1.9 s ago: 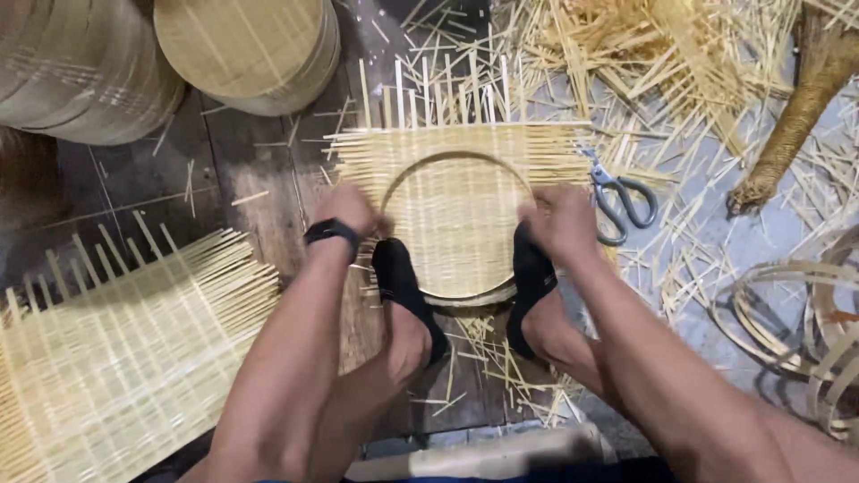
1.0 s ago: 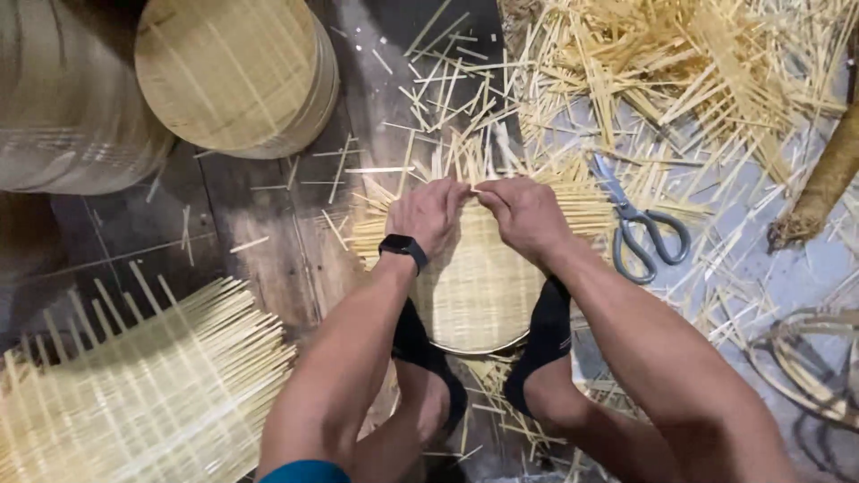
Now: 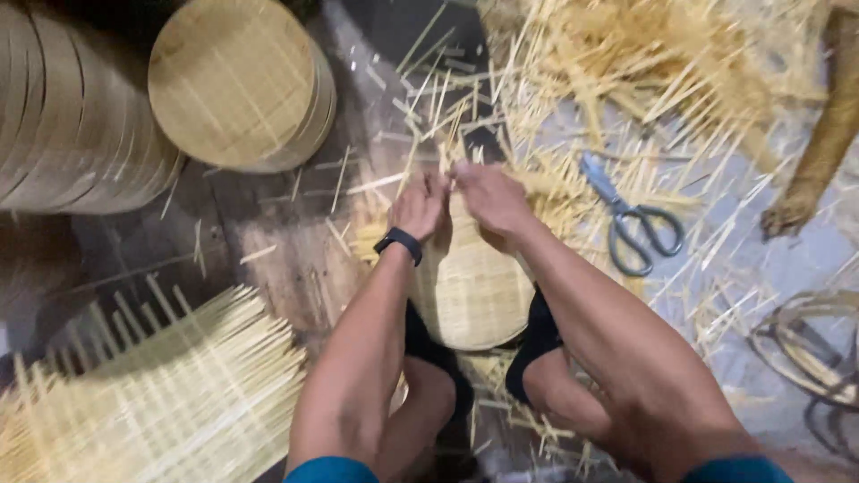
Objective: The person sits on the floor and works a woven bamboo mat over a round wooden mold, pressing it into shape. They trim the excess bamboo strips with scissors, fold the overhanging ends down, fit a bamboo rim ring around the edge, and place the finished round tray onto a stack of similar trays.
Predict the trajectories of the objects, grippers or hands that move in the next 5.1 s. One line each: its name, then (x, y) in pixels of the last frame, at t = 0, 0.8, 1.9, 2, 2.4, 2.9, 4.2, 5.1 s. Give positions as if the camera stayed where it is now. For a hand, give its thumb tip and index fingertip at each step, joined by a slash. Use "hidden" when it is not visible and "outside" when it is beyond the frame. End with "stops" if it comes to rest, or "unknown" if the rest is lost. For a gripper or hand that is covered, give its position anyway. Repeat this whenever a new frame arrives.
woven bamboo mat (tray body): (475, 275) (473, 271) (466, 268) (466, 272) (459, 267) (469, 276) stops
round wooden mold: hidden hidden (472, 261) (471, 269) (462, 262) (471, 272) (480, 283) (473, 281)
large scissors: (628, 215) (628, 215) (627, 245) (625, 241) (563, 261) (552, 247) (538, 227) (555, 225)
left hand: (445, 180)/(436, 183) (451, 233)/(429, 221) (488, 299)/(456, 229) (487, 299)/(459, 229) (479, 294)/(437, 235) (470, 300)/(459, 237) (502, 300)/(451, 254) (489, 301)/(468, 246)
right hand: (462, 173)/(461, 181) (657, 217)/(666, 203) (600, 269)/(615, 276) (604, 268)/(605, 279) (547, 292)/(561, 310) (561, 265)/(587, 255) (563, 247)/(578, 226) (574, 240)/(581, 231)

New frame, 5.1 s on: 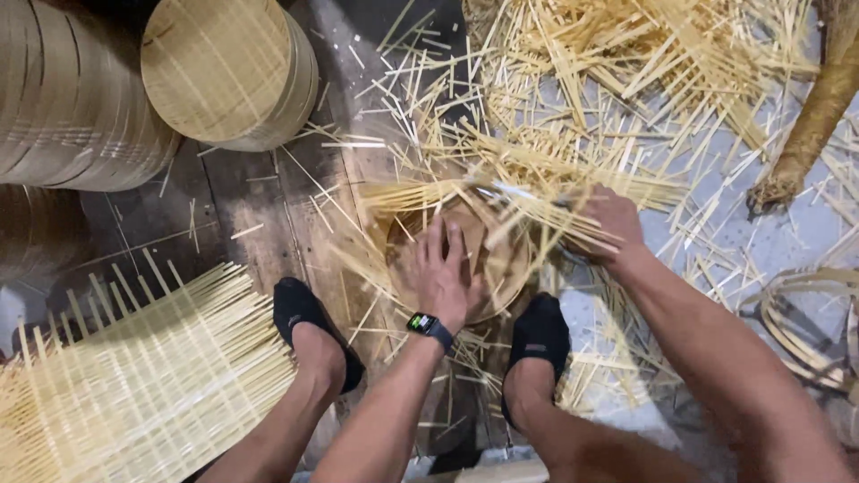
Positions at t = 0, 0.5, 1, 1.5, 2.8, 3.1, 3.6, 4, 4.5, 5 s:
woven bamboo mat (tray body): (454, 255) (459, 257) (450, 261) (466, 261) (466, 254) (458, 255) (462, 273) (465, 277) (472, 276) (476, 280)
round wooden mold: (459, 258) (459, 258) (452, 266) (466, 263) (466, 254) (458, 255) (462, 274) (464, 279) (472, 278) (474, 281)
large scissors: (548, 207) (557, 209) (542, 223) (550, 212) (533, 208) (613, 190) (629, 319) (649, 165) (621, 214) (621, 214)
bunch of trimmed bamboo strips: hidden hidden hidden hidden (564, 220) (563, 192) (587, 208) (692, 33) (686, 9) (686, 9)
left hand: (476, 279)/(454, 222) (459, 291)/(451, 221) (491, 285)/(461, 229) (501, 293)/(489, 238) (482, 290)/(480, 219) (477, 288)/(482, 224) (440, 224)/(417, 208) (445, 222)/(438, 216) (467, 209)/(459, 208) (475, 205)/(464, 208)
right hand: (568, 222)/(577, 214) (589, 224)/(589, 215) (573, 233)/(581, 225) (575, 221)/(585, 205) (580, 223)/(582, 215) (609, 194)/(624, 200) (645, 332)/(654, 326) (643, 172)/(658, 187) (523, 252)/(529, 245) (526, 250)/(534, 254)

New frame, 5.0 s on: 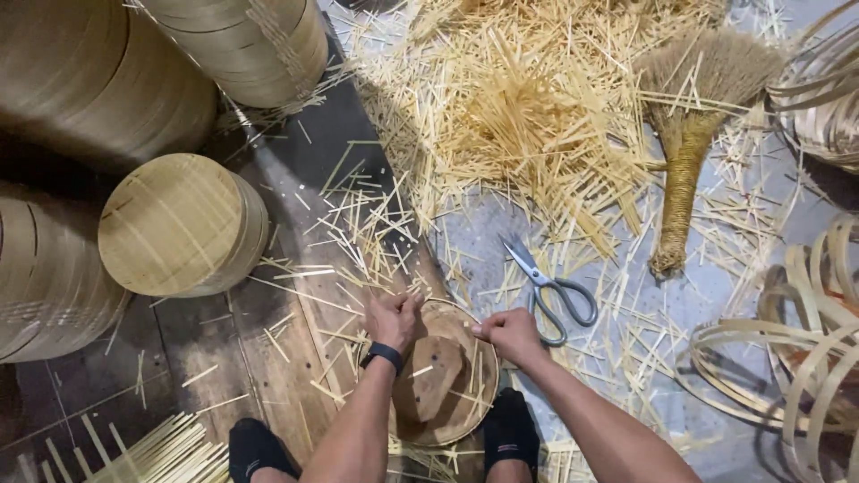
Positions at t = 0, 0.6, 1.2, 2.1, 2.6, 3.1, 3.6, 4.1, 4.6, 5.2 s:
woven bamboo mat (tray body): (435, 370) (429, 358) (422, 347) (394, 330) (444, 310) (323, 339) (367, 333) (379, 334) (211, 219) (177, 211)
round wooden mold: (434, 372) (430, 360) (424, 349) (416, 336) (468, 342) (468, 362) (437, 338) (403, 341) (370, 344) (370, 344)
left hand: (419, 299)/(411, 303) (366, 358)/(362, 359) (399, 397)/(404, 398) (385, 396)/(367, 365) (427, 341)/(417, 309) (229, 342)/(247, 355) (270, 324)/(281, 324) (450, 367)/(430, 337) (227, 308)/(237, 286) (208, 283)/(206, 256)
right hand: (475, 331)/(483, 333) (486, 346)/(487, 350) (481, 362)/(486, 376) (450, 359)/(482, 309) (463, 341)/(446, 336) (503, 352)/(470, 348) (479, 364)/(475, 337) (464, 392)/(459, 378) (466, 387)/(461, 379) (476, 386)/(470, 380)

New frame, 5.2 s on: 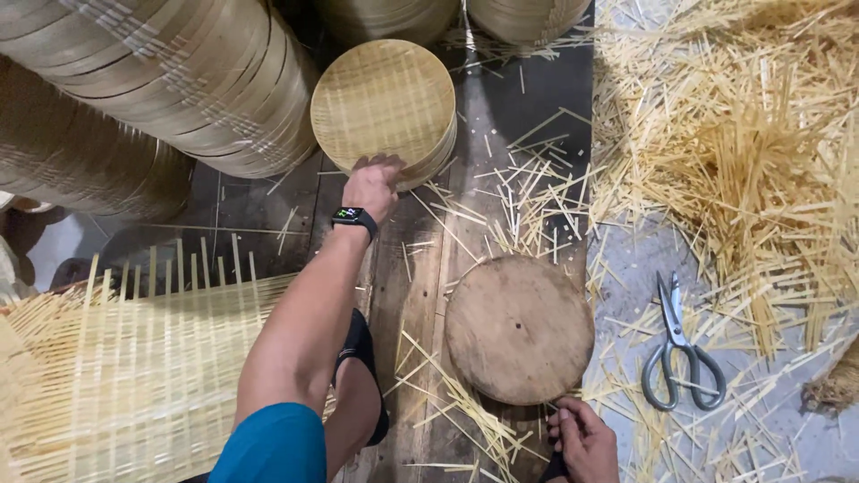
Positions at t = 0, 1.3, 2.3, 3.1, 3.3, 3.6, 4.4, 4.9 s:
woven bamboo mat (tray body): (383, 107) (401, 121) stops
woven bamboo mat (tray body): (168, 376) (114, 386) (530, 331) (527, 310) (535, 308) (523, 311) (542, 322) (542, 322)
bamboo rim ring: hidden hidden hidden hidden hidden outside (763, 341) (609, 349)
left hand: (392, 188)/(402, 163) (238, 403)/(239, 336) (488, 363)/(462, 320) (510, 401)/(541, 352) (513, 397)/(544, 360) (510, 416)/(540, 359) (563, 286)/(596, 284) (488, 301)/(496, 331)
right hand: (562, 415)/(557, 405) (572, 392)/(566, 382) (659, 404)/(681, 392) (598, 378)/(629, 352) (697, 427)/(733, 404) outside outside (748, 321)/(723, 351)

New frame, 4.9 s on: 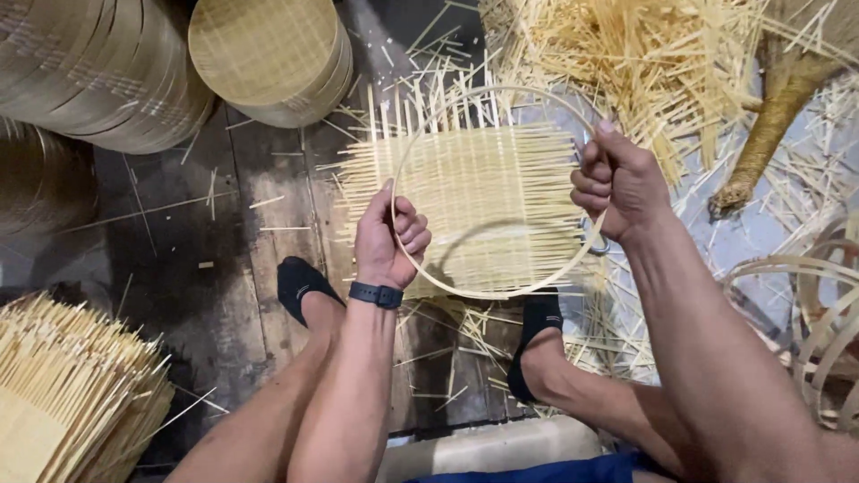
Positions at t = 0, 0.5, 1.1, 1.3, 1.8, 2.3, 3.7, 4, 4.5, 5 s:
woven bamboo mat (tray body): (463, 208) (463, 208) (463, 208) (463, 208) (463, 208) (462, 182) (457, 205) (451, 218) (462, 187) (449, 201)
bamboo rim ring: (499, 192) (461, 205) (457, 217) (457, 220) (457, 218) (464, 203) (457, 207) (450, 221) hidden hidden
left hand: (384, 186)/(397, 211) (372, 204)/(376, 199) (388, 226)/(380, 223) (389, 228)/(381, 225) (390, 228)/(382, 222) (443, 139)/(438, 130) (405, 161)/(399, 170) (416, 160)/(398, 179) (458, 240)/(453, 235) (486, 199)/(424, 172)
right hand: (605, 123)/(592, 158) (534, 187)/(534, 176) (521, 199)/(526, 190) (520, 200)/(525, 192) (523, 204)/(524, 197) (434, 277)/(428, 223) (498, 143)/(510, 158) (499, 152)/(503, 166) (641, 216)/(645, 214) (592, 238)/(606, 225)

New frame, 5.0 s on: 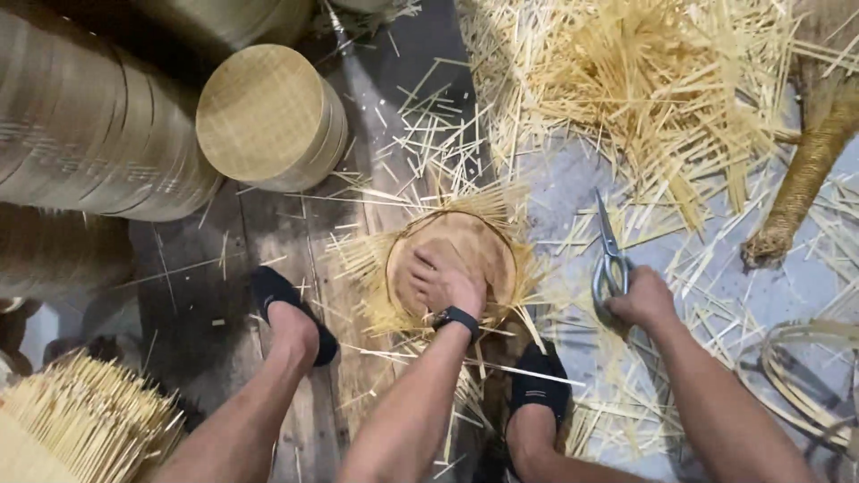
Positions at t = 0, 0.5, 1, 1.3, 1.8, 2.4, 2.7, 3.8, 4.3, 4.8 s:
round wooden mold: (451, 268) (452, 277) (450, 268) (455, 274) (461, 285) (467, 296) (474, 306) (473, 289) (463, 289) (466, 294)
large scissors: (612, 258) (602, 247) (576, 263) (533, 256) (551, 261) (608, 260) (608, 260) (609, 266) (587, 296) (557, 264)
woven bamboo mat (tray body): (446, 266) (451, 281) (453, 271) (458, 278) (464, 292) (466, 306) (473, 316) (469, 295) stops
left hand: (484, 262)/(420, 237) (471, 297)/(452, 243) (461, 284)/(444, 235) (475, 294)/(450, 242) (480, 310)/(468, 252) (461, 263)/(441, 238) (462, 263)/(442, 250) (512, 317)/(484, 258) (508, 300)/(464, 251) (500, 313)/(473, 263)
right hand: (615, 295)/(632, 280) (560, 274)/(560, 284) (559, 285)/(583, 289) (537, 277)/(570, 264) (555, 278)/(581, 272) (507, 271)/(524, 268) (510, 279)/(513, 265) (619, 279)/(661, 258) (587, 329)/(610, 314) (572, 277)/(586, 270)

